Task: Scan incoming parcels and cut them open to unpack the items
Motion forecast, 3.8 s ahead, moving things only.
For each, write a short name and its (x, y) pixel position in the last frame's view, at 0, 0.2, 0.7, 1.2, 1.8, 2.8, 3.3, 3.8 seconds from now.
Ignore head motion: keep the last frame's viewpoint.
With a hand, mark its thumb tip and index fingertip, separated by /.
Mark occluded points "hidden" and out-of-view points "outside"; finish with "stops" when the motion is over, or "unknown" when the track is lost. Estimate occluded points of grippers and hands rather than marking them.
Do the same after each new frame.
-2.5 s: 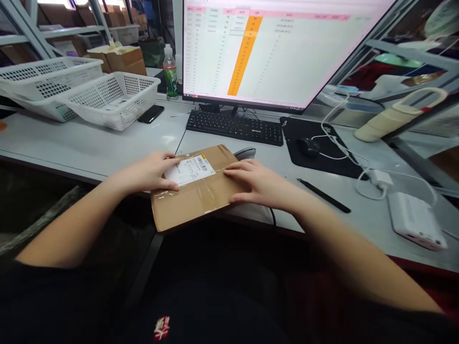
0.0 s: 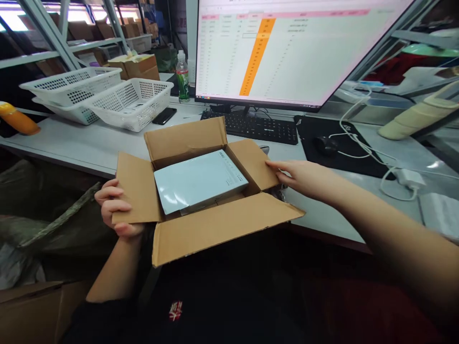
brown cardboard box: (204, 191) (200, 180) (180, 175) (146, 166) (147, 170) (130, 146) (124, 137) (122, 144)
gray barcode scanner: (266, 153) (266, 153) (266, 153) (296, 151) (283, 221) (316, 178) stops
pale blue product box: (201, 181) (201, 181) (183, 180) (155, 179) (154, 179) (180, 188) (265, 87) (229, 171)
left hand: (128, 217)/(144, 187) (126, 201)/(121, 186) unknown
right hand: (280, 169)/(267, 162) (261, 168)/(250, 167) (271, 155)/(273, 139) (296, 159)/(282, 142) (298, 241)/(282, 183) (154, 144)/(161, 135) (325, 5)/outside (245, 195)/(243, 197)

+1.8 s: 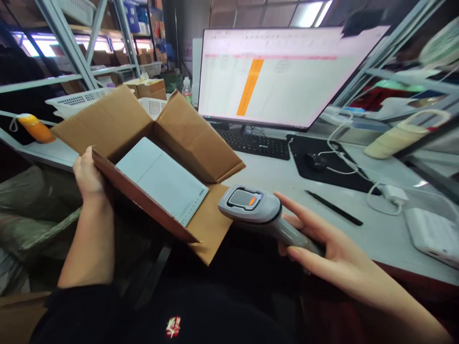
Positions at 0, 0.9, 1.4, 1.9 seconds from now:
brown cardboard box: (154, 177) (140, 156) (134, 149) (131, 154)
gray barcode scanner: (264, 216) (289, 184) stops
pale blue product box: (164, 182) (186, 186) (254, 114) (226, 181)
right hand: (281, 239)/(269, 192) (164, 154)/(170, 147) (287, 69)/(292, 55) (239, 203)/(238, 205)

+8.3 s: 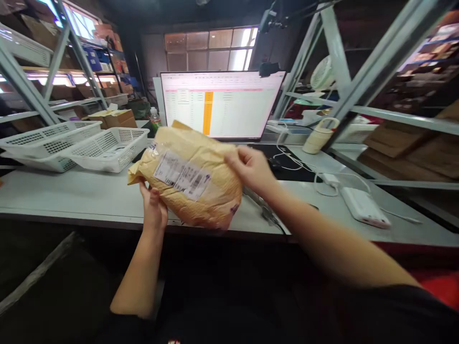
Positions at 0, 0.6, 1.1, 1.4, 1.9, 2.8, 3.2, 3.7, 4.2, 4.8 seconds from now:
gray barcode scanner: (261, 204) (245, 180) (237, 168) (238, 176) (216, 174) (240, 184) stops
yellow padded mailer: (190, 177) (188, 205) (188, 207) (186, 204) (183, 202) (186, 206) (189, 209) (189, 207) (180, 186) (165, 151)
left hand: (161, 187)/(145, 171) (159, 196)/(144, 186) (157, 196)/(144, 187) (160, 202)/(151, 191) (211, 233)/(206, 214) (182, 237)/(191, 230) (181, 238)/(192, 230) (183, 234)/(191, 228) unknown
right hand: (222, 158)/(222, 167) (232, 179)/(231, 176) (225, 173)/(225, 170) (227, 176)/(227, 175) (208, 182)/(202, 173) (243, 168)/(239, 167) (239, 166)/(236, 163) (240, 160)/(236, 156) (246, 177)/(245, 169) (216, 160)/(215, 164)

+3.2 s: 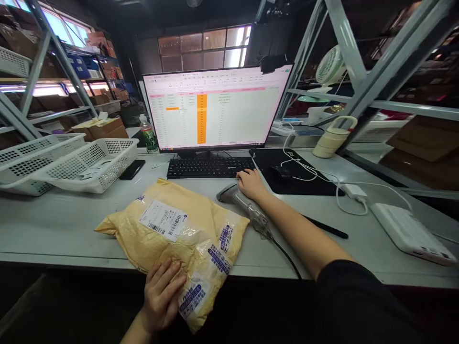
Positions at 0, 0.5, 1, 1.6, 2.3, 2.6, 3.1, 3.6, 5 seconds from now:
black utility knife: (328, 228) (328, 228) (328, 228) (328, 228) (328, 228) (328, 228) (328, 228) (305, 224) (187, 234)
yellow padded mailer: (179, 244) (179, 243) (164, 222) (134, 184) (144, 279) (145, 302) (184, 277) (166, 296) (200, 304)
right hand: (239, 180)/(235, 176) (240, 176)/(235, 170) (249, 200)/(247, 187) (207, 193)/(207, 193) (195, 217)/(190, 184) (149, 246)/(137, 218) (155, 220)/(167, 218) (306, 223)/(301, 214) (191, 228)/(189, 225)

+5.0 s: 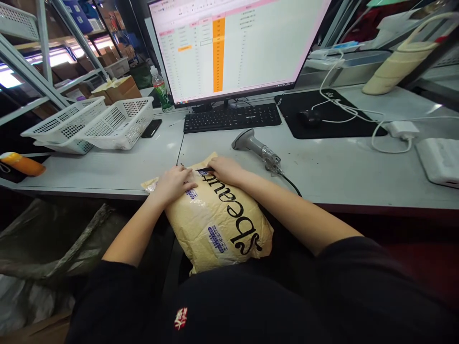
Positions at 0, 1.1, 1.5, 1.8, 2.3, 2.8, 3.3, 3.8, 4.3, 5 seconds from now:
black utility knife: (205, 170) (199, 178) (257, 147) (305, 122) (332, 164) stops
yellow padded mailer: (217, 218) (209, 203) (205, 196) (200, 197) (214, 200) (216, 204) (214, 211) (214, 211) (213, 214) (210, 214)
left hand: (193, 182)/(190, 173) (185, 174)/(186, 177) (181, 178)/(180, 181) (172, 180)/(173, 185) (188, 178)/(189, 183) (200, 189)/(204, 171) (211, 192)/(217, 192) (201, 199)/(197, 202) (208, 207)/(219, 212) (190, 195)/(178, 195)
right hand: (209, 170)/(207, 169) (211, 179)/(201, 175) (220, 169)/(209, 168) (315, 129)/(311, 121) (225, 185)/(220, 174) (212, 185)/(215, 190) (218, 198)/(213, 199) (221, 205)/(228, 207) (226, 214)/(224, 215) (244, 215)/(249, 220)

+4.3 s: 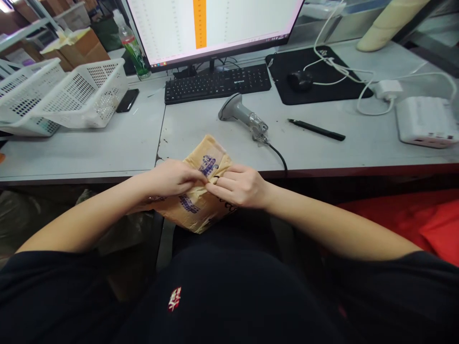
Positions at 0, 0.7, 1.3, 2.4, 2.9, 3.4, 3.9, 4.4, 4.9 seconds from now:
black utility knife: (317, 129) (317, 129) (317, 129) (317, 129) (317, 129) (317, 129) (317, 129) (303, 124) (288, 107)
yellow padded mailer: (199, 189) (195, 190) (202, 184) (217, 186) (215, 178) (223, 184) (221, 186) (208, 198) (194, 185)
left hand: (194, 183)/(205, 187) (174, 172)/(162, 173) (191, 194)/(182, 194) (222, 201)/(207, 201) (190, 176)/(191, 177) (189, 178)/(216, 162) (199, 183)/(205, 180) (198, 187)/(194, 192) (182, 141)/(180, 145)
right hand: (212, 188)/(211, 189) (230, 187)/(235, 192) (213, 202)/(224, 203) unknown

